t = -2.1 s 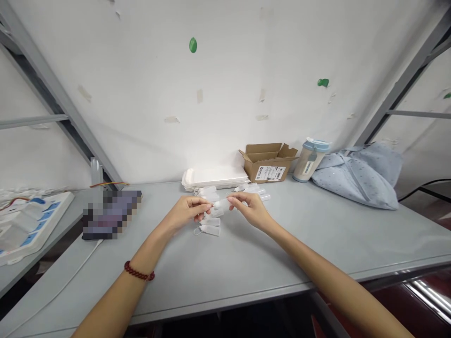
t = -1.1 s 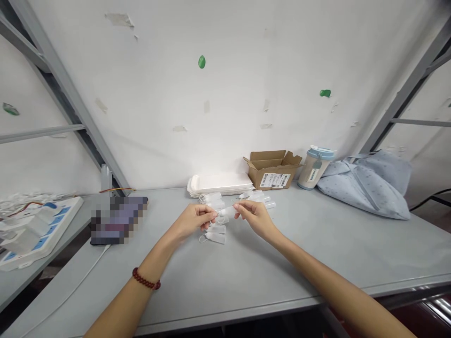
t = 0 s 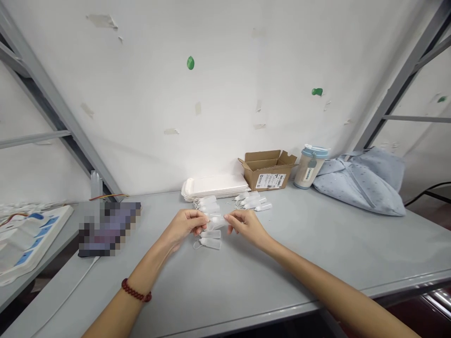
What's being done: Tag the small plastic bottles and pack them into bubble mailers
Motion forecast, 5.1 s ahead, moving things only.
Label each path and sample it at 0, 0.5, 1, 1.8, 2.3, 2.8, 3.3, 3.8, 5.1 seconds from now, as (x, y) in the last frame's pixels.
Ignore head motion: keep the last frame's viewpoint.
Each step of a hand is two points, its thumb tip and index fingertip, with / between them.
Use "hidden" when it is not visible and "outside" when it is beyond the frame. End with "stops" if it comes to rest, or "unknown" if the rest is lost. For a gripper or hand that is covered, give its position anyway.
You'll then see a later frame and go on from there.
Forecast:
small translucent plastic bottle: hidden hidden hidden (255, 205) (254, 201) (237, 206) (231, 210) stops
left hand: (210, 218)/(206, 225) (204, 214)/(200, 224) (205, 226)/(198, 236) (200, 219)/(197, 229) (206, 217)/(202, 229) (217, 220)/(218, 221) (218, 218)/(219, 232) (217, 215)/(222, 225) (217, 215)/(221, 225)
right hand: (225, 215)/(228, 229) (242, 200)/(241, 204) (257, 201)/(251, 198) (258, 209)/(253, 203) (248, 198)/(248, 202) (240, 199)/(247, 213) (235, 203)/(237, 213) (236, 202)/(237, 214) (235, 202)/(239, 216)

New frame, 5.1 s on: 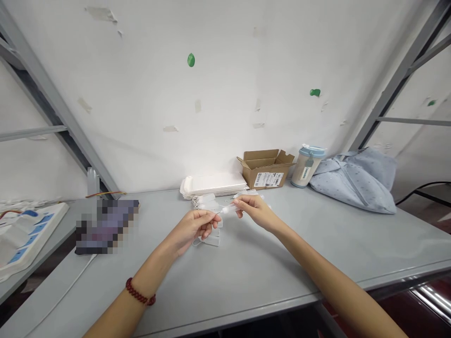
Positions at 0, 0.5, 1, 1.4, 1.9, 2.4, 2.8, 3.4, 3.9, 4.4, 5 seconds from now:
small translucent plastic bottle: (230, 208) (231, 209) (229, 211) (225, 214) (225, 213) (220, 216) (220, 216) (210, 207) (209, 206) (210, 206) hidden
left hand: (216, 212)/(220, 223) (216, 213)/(220, 223) (218, 214)/(219, 226) (218, 216)/(218, 229) (218, 215)/(215, 227) (213, 215)/(212, 226) (213, 217)/(211, 227) (201, 208)/(200, 216) (201, 211)/(199, 213) (198, 209)/(198, 208) (205, 209)/(206, 208)
right hand: (235, 200)/(238, 214) (234, 200)/(238, 214) (232, 203)/(234, 215) (230, 206)/(230, 217) (230, 204)/(230, 216) (226, 210)/(227, 221) (226, 210)/(227, 221) (246, 195)/(244, 198) (254, 199)/(247, 194) (254, 199)/(245, 197) (246, 193)/(241, 191)

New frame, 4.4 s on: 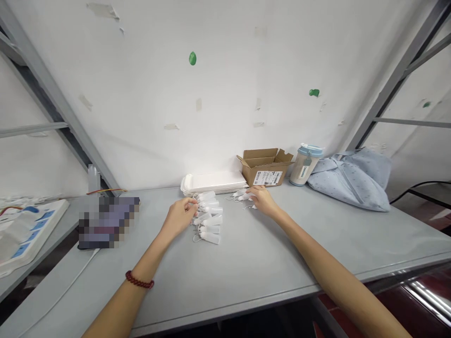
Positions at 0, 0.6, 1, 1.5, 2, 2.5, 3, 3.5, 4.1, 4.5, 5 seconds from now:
small translucent plastic bottle: (248, 196) (241, 192) (228, 200) (227, 203) (226, 203) (227, 204) (226, 208) (223, 210) (223, 210) (207, 197) (209, 198)
left hand: (198, 206)/(198, 205) (206, 206)/(206, 205) (214, 208)/(214, 210) (214, 209)/(212, 216) (213, 208)/(211, 214) (214, 208)/(212, 213) (216, 212)/(213, 218) (214, 211)/(212, 217) (215, 211)/(212, 217) (195, 201)/(197, 204) (192, 202)/(195, 199)
right hand: (253, 197)/(245, 195) (246, 190)/(241, 189) (236, 197)/(232, 203) (235, 197)/(233, 206) (235, 198)/(234, 208) (235, 198)/(238, 211) (233, 201)/(238, 213) (230, 202)/(234, 215) (229, 204)/(226, 208) (243, 194)/(241, 192) (238, 206)/(237, 190)

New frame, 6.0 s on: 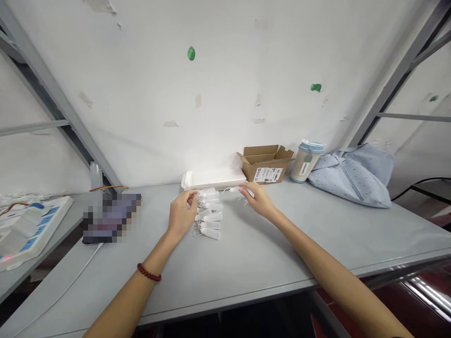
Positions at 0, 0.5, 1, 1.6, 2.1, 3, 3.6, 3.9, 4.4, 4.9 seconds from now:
small translucent plastic bottle: (238, 191) (230, 193) (228, 194) (226, 198) (225, 202) (222, 205) (221, 200) (221, 199) (218, 200) (211, 201)
left hand: (196, 197)/(199, 194) (213, 201)/(214, 206) (212, 199)/(215, 206) (212, 199)/(217, 206) (214, 201)/(214, 212) (215, 204)/(215, 215) (212, 200)/(211, 208) (211, 199)/(209, 207) (210, 199)/(207, 206) (205, 199)/(203, 204)
right hand: (240, 189)/(236, 188) (235, 194)/(230, 191) (235, 195)/(229, 190) (233, 198)/(228, 195) (231, 201)/(227, 199) (230, 205)/(223, 203) (230, 201)/(223, 198) (230, 201)/(223, 198) (228, 203)/(224, 199) (248, 193)/(242, 191)

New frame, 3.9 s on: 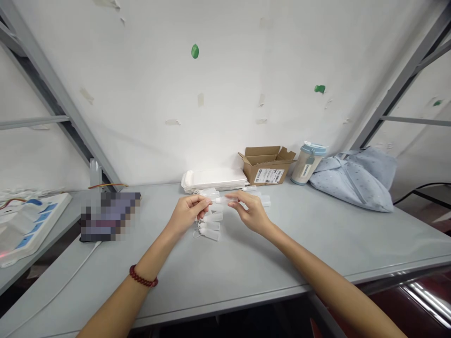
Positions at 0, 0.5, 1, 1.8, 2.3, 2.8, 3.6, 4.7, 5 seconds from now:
small translucent plastic bottle: (221, 200) (218, 201) (212, 201) (212, 200) (212, 200) (212, 200) (212, 200) hidden hidden
small translucent plastic bottle: hidden hidden hidden hidden (254, 197) (252, 194) (244, 189) (231, 200) (231, 201)
left hand: (212, 200)/(210, 208) (210, 199)/(207, 206) (205, 199)/(203, 204) (188, 192)/(184, 188) (191, 193)/(190, 190) (192, 194)/(190, 191) (201, 196)/(201, 195) (216, 202)/(217, 209) (218, 203)/(218, 212)
right hand: (230, 202)/(223, 198) (229, 203)/(224, 200) (248, 194)/(243, 192) (253, 196)/(251, 194) (254, 197)/(249, 196) (253, 196)/(247, 190) (242, 190)/(239, 187) (231, 204)/(227, 199) (231, 205)/(227, 199)

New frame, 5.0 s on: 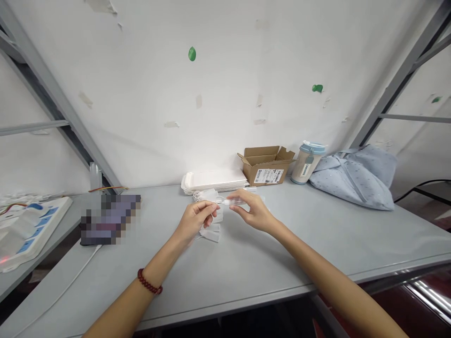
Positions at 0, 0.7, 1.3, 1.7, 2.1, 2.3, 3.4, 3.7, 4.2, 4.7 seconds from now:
small translucent plastic bottle: (231, 202) (231, 201) (231, 202) (230, 205) (230, 204) (229, 204) (227, 205) (227, 208) (223, 206) (212, 211)
left hand: (218, 204)/(218, 213) (217, 205)/(218, 213) (218, 205)/(219, 213) (218, 206)/(219, 213) (218, 205)/(218, 213) (219, 207)/(220, 214) (218, 208)/(219, 208) (216, 207)/(216, 212) (216, 205)/(213, 214) (202, 209)/(198, 216)
right hand: (231, 206)/(227, 200) (231, 205)/(227, 200) (231, 205)/(227, 201) (232, 208)/(225, 205) (232, 206)/(225, 202) (231, 207)/(225, 204) (228, 208)/(224, 203) (227, 212)/(222, 206) (227, 211)/(222, 203) (250, 193)/(244, 193)

